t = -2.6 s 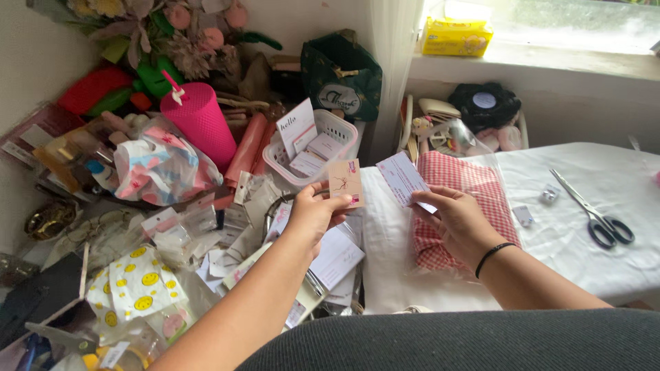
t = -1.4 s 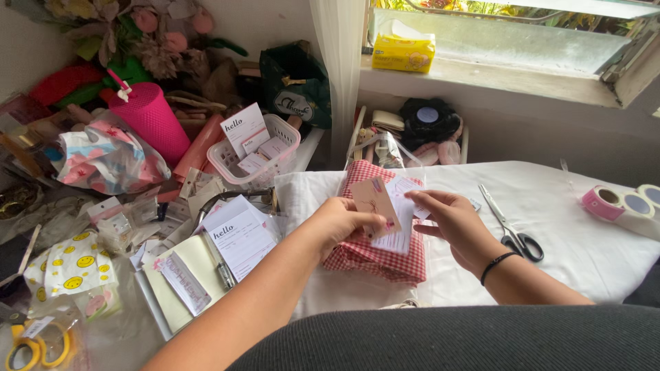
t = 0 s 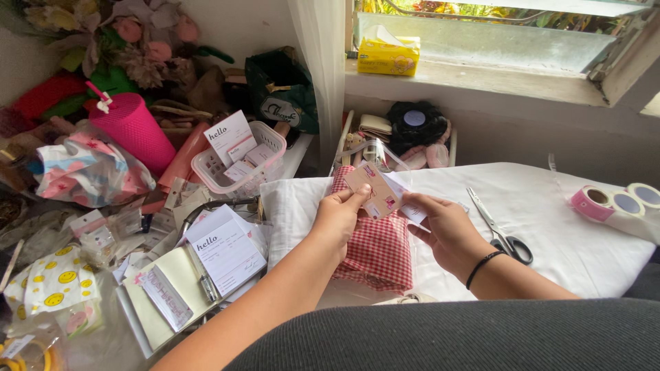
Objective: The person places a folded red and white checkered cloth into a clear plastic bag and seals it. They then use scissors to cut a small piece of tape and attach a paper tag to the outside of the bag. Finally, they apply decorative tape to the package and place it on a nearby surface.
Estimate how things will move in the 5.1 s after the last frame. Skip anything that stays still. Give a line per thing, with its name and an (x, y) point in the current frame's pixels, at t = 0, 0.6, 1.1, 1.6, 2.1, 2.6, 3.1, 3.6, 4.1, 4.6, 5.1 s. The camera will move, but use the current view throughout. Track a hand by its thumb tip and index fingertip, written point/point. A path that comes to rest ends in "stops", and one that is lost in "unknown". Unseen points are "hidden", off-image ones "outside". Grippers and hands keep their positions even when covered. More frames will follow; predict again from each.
red checkered cloth in clear plastic bag: (373, 242) (373, 242) (373, 242) (364, 225) (338, 230) (339, 229) (338, 230) (335, 226) (337, 219) (348, 214) (331, 211)
tan card with pink print: (371, 191) (386, 187) (404, 204) (427, 186) (427, 197) (386, 207) (360, 214) (361, 207) (374, 201) (383, 197) (372, 212)
lilac business card: (408, 203) (469, 219) (464, 239) stops
left hand: (367, 188)/(374, 194) (380, 184)/(379, 186) (400, 202)/(393, 202) (396, 254)/(373, 211) (308, 239)/(340, 209) (282, 217)/(264, 206) (286, 208)/(266, 200) (290, 198)/(282, 204) (288, 178)/(271, 176) (313, 175)/(293, 161) (360, 256)/(373, 264)
right hand: (408, 195)/(399, 199) (477, 227)/(483, 213) (423, 211)/(417, 214) (446, 191)/(437, 196) (442, 199)/(438, 205) (400, 208)/(401, 212) (377, 209)/(381, 211) (374, 208)/(370, 213) (389, 198)/(384, 199) (394, 191)/(390, 194) (390, 210)/(379, 215)

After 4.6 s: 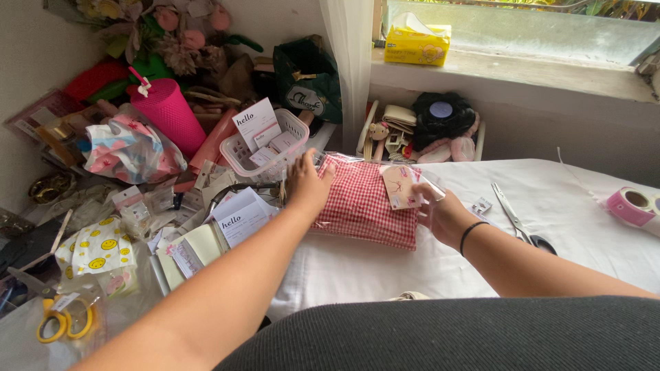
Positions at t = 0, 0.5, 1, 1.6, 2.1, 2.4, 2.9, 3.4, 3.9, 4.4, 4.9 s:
red checkered cloth in clear plastic bag: (365, 203) (348, 199) (346, 200) (342, 201) (340, 192) (334, 187) (331, 208) (355, 220) (365, 219) (373, 219) (372, 222)
tan card with pink print: (401, 188) (394, 203) (386, 196) (381, 208) (373, 197) (356, 188) (317, 185) (333, 177) (338, 182) stops
left hand: (332, 164)/(313, 149) (375, 246)/(387, 254) (366, 244)/(360, 258) (351, 230)/(344, 247) (398, 260)/(377, 209) (381, 223)/(387, 201) (415, 227)/(430, 200) (351, 189)/(347, 174) (349, 209)/(343, 189) (355, 200)/(354, 183) (334, 171)/(327, 162)
right hand: (412, 183)/(408, 186) (407, 201)/(396, 206) (405, 188)/(397, 186) (401, 208)/(396, 207) (395, 205)/(391, 210) (387, 205)/(383, 200) (388, 185)/(356, 184) (358, 188)/(351, 191) (376, 189)/(365, 185) (366, 200)/(361, 187) (430, 241)/(435, 235)

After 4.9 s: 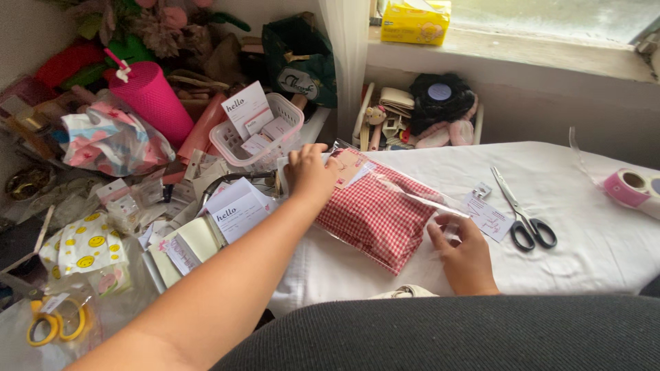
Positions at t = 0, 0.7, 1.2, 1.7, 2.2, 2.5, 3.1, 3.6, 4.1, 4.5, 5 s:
red checkered cloth in clear plastic bag: (373, 211) (373, 198) (369, 197) (367, 198) (364, 204) (363, 204) (369, 195) stops
lilac business card: (487, 217) (487, 217) (487, 217) (487, 217) (487, 217) hidden hidden hidden hidden (486, 212) (500, 196)
left hand: (332, 159)/(325, 150) (334, 167)/(324, 151) (318, 166)/(308, 162) (310, 173)/(305, 169) (309, 163)/(309, 169) (312, 159)/(315, 165) (311, 165)/(301, 168) (325, 155)/(322, 158) (371, 191)/(359, 165) (395, 183)/(386, 153) (415, 202)/(404, 171)
right hand: (432, 229)/(437, 223) (425, 195)/(433, 187) (409, 220)/(415, 220) (421, 206)/(406, 207) (427, 195)/(419, 208) (413, 178)/(409, 179) (423, 177)/(425, 175) (402, 172)/(402, 171) (442, 189)/(433, 183) (480, 236)/(492, 217) (504, 195)/(503, 196)

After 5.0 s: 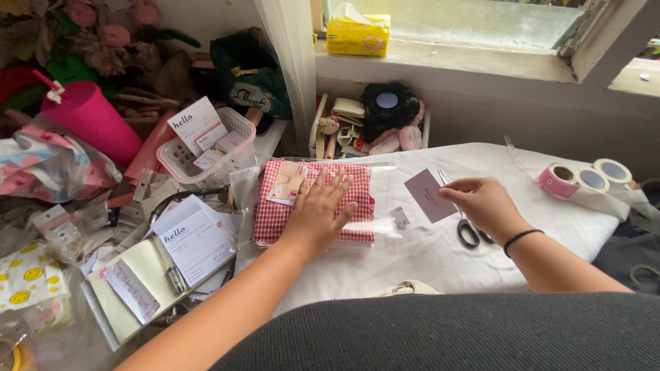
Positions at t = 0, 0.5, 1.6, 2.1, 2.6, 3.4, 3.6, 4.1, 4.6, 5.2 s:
lilac business card: (430, 196) (403, 189) (357, 207) (336, 194) (303, 196) (283, 198) (286, 198) (283, 201) (279, 207) (286, 217)
left hand: (358, 207)/(349, 177) (368, 220)/(371, 209) (306, 213)/(306, 203) (278, 249)/(255, 223) (262, 230)/(251, 222) (257, 226)/(253, 219) (258, 224)/(255, 218) (257, 219)/(256, 214) (261, 219)/(254, 214) (290, 200)/(280, 182)
right hand: (442, 194)/(443, 194) (417, 186)/(412, 192) (371, 204)/(359, 207) (367, 200)/(350, 190) (332, 193)/(325, 193) (319, 200)/(309, 204) (318, 201)/(311, 204) (311, 203)/(299, 209) (314, 202)/(304, 197) (358, 209)/(344, 203)

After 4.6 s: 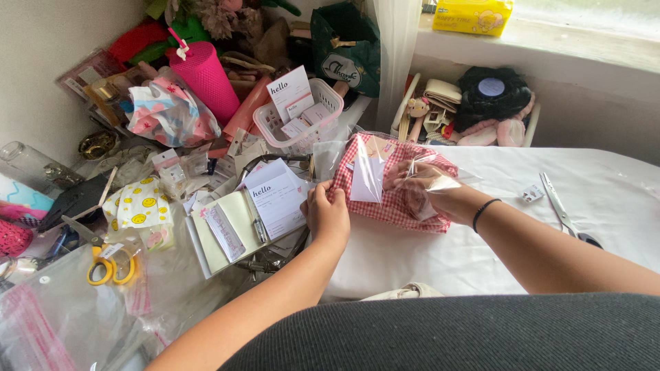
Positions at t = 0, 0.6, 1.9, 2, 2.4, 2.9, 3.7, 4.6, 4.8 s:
red checkered cloth in clear plastic bag: (392, 183) (401, 188) (405, 191) (402, 192) (403, 192) (395, 187) stops
lilac business card: (367, 179) (372, 195) stops
white hello paper slip: (277, 202) (277, 202) (277, 202) (277, 202) (277, 202) (282, 198) (265, 171) (213, 168) (191, 163)
left hand: (340, 190)/(332, 184) (377, 174)/(369, 155) (427, 189)/(409, 158) (425, 187)/(407, 156) (342, 183)/(343, 165) (288, 237)/(275, 197) (250, 182)/(244, 189) (191, 185)/(191, 193) (185, 170)/(184, 177)
right hand: (399, 181)/(388, 175) (445, 196)/(428, 187) (489, 208)/(488, 211) (490, 203)/(499, 190) (424, 170)/(428, 149) (304, 196)/(296, 177) (289, 171)/(295, 164) (284, 209)/(281, 182) (282, 208)/(276, 186)

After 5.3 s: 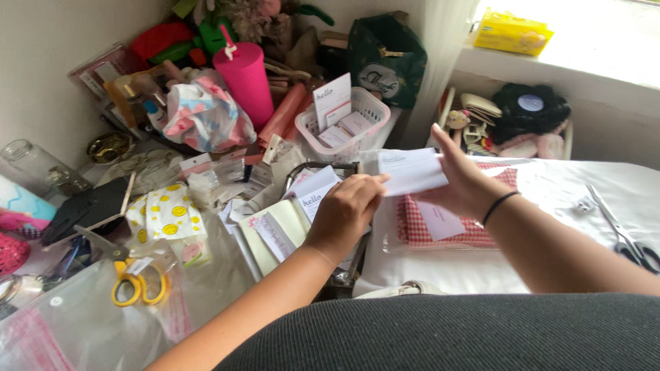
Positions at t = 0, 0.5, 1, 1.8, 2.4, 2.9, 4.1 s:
white hello paper slip: (412, 171) (509, 186) (584, 199) (527, 201) (499, 195) (476, 191) (503, 192)
left hand: (380, 196)/(379, 192) (449, 189)/(450, 176) (486, 199)/(467, 172) (447, 179)/(437, 162) (431, 206)/(429, 189) (429, 206)/(424, 188) (545, 234)/(547, 225)
right hand: (437, 134)/(408, 162) (545, 174)/(533, 172) (620, 205)/(613, 200) (553, 205)/(544, 203) (530, 204)/(519, 205) (513, 197)/(498, 194) (599, 235)/(588, 233)

